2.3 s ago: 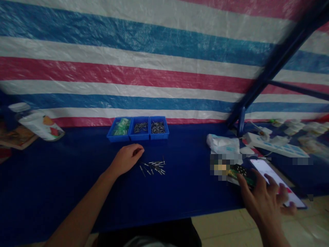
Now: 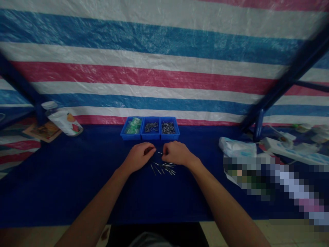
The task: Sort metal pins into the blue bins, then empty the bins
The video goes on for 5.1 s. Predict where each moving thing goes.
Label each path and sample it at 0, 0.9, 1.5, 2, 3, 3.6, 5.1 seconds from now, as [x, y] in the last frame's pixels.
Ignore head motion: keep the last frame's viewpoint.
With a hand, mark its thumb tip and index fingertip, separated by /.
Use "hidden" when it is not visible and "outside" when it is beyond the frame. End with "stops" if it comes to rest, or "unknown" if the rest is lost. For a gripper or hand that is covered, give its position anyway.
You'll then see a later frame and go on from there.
silver metal pin: [160, 153] [156, 143] [167, 132] hidden hidden hidden hidden
silver metal pin: hidden hidden hidden hidden [158, 159] [157, 156] [156, 146]
left hand: [155, 149]/[155, 150] [153, 146]/[154, 147] [151, 144]/[152, 144] [150, 145]/[152, 147] [153, 158]/[157, 157] [153, 153]/[154, 154] [153, 147]/[154, 144]
right hand: [165, 156]/[164, 154] [158, 140]/[161, 146] [169, 132]/[167, 133] [171, 137]/[175, 142] [170, 152]/[169, 151] [164, 138]/[160, 136] [161, 144]/[158, 141]

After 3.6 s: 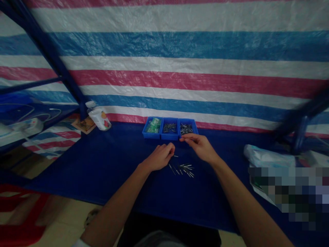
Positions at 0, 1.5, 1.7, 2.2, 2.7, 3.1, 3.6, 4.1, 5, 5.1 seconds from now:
silver metal pin: [175, 156] [175, 146] hidden hidden hidden hidden [177, 140] [188, 136] hidden hidden
left hand: [171, 153]/[173, 154] [172, 147]/[173, 144] [172, 146]/[172, 142] [172, 146]/[174, 137] [170, 147]/[175, 139] [171, 146]/[175, 139] [170, 144]/[172, 138] [172, 150]/[176, 146] [171, 165]/[173, 163] [171, 167]/[173, 164]
right hand: [184, 139]/[180, 137] [180, 145]/[178, 141] [175, 151]/[168, 147] [175, 150]/[168, 147] [175, 149]/[168, 144] [175, 147]/[169, 144] [181, 141]/[176, 138] [193, 130]/[191, 131] [194, 129]/[193, 135] [191, 131]/[191, 137]

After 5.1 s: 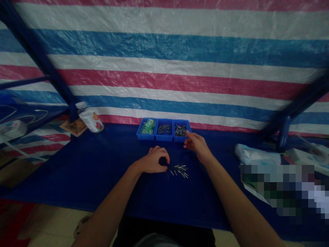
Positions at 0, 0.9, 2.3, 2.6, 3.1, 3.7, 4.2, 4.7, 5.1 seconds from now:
small bunch of metal pins: hidden [174, 161] [185, 141] [183, 142] [181, 138] hidden hidden hidden hidden
left hand: [166, 169]/[168, 165] [169, 164]/[169, 162] [168, 159]/[170, 155] [167, 158]/[169, 155] [168, 158]/[169, 155] [164, 152]/[167, 153] [166, 148]/[166, 149] [166, 147]/[166, 143] [166, 146]/[166, 147]
right hand: [185, 132]/[185, 138] [176, 164]/[178, 162] [188, 135]/[187, 134] [183, 135]/[188, 141] [181, 139]/[183, 141] [175, 156]/[174, 157] [169, 150]/[167, 147] [169, 149]/[162, 146] [184, 133]/[183, 137]

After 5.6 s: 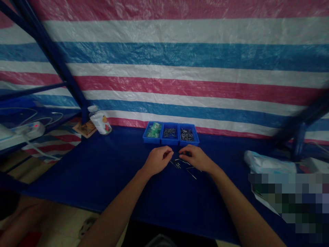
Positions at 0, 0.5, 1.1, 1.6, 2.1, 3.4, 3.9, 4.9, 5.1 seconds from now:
silver metal pin: hidden hidden [176, 150] [188, 142] hidden hidden hidden hidden hidden
left hand: [172, 153]/[173, 155] [174, 153]/[174, 157] [174, 153]/[172, 154] [172, 151]/[172, 152] [170, 154]/[172, 155] [171, 161]/[174, 159] [171, 164]/[173, 163] [174, 155]/[173, 155] [175, 155]/[172, 154]
right hand: [180, 155]/[179, 154] [176, 154]/[173, 154] [178, 146]/[180, 153] [188, 141]/[188, 143] [183, 148]/[184, 153] [201, 133]/[197, 138] [193, 137]/[192, 142] [178, 150]/[181, 159] [177, 150]/[179, 156]

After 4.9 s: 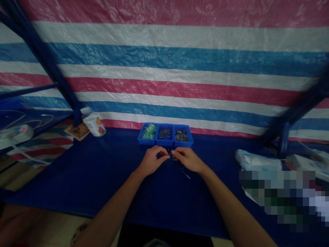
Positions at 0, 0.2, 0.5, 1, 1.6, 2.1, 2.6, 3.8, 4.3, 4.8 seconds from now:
silver metal pin: [171, 154] [171, 155] [179, 145] hidden hidden hidden hidden hidden hidden hidden
left hand: [169, 155]/[167, 156] [169, 156]/[167, 155] [166, 151]/[167, 143] [167, 158]/[169, 154] [169, 159]/[169, 158] [167, 160]/[168, 158] [161, 164]/[168, 162] [160, 161]/[165, 159] [161, 158]/[164, 158] [161, 156]/[165, 159]
right hand: [172, 151]/[175, 159] [171, 150]/[174, 156] [182, 144]/[182, 144] [187, 138]/[186, 142] [173, 156]/[171, 157] [174, 156]/[169, 156] [178, 149]/[171, 149] [183, 142]/[184, 148] [175, 154]/[172, 155] [175, 148]/[172, 146]

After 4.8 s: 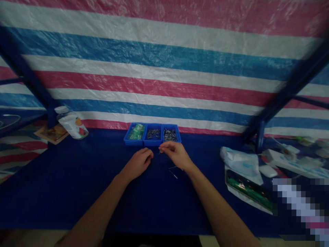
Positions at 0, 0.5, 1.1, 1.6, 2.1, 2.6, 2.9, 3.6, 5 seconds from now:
silver metal pin: hidden hidden hidden [158, 155] [168, 145] hidden hidden hidden hidden
silver metal pin: hidden [170, 159] [170, 159] [170, 159] [170, 159] [170, 159] [170, 160] [164, 152] hidden
left hand: [149, 157]/[153, 160] [152, 159]/[156, 158] [154, 153]/[156, 154] [154, 153]/[155, 152] [151, 149]/[152, 153] [151, 150]/[152, 153] [152, 151]/[152, 154] [154, 155]/[156, 157] [154, 156]/[156, 158]
right hand: [162, 148]/[160, 147] [175, 136]/[175, 143] [157, 154]/[158, 162] [158, 151]/[158, 153] [171, 139]/[173, 145] [170, 162]/[171, 159] [170, 159]/[170, 159] [163, 151]/[164, 148] [170, 158]/[174, 156]

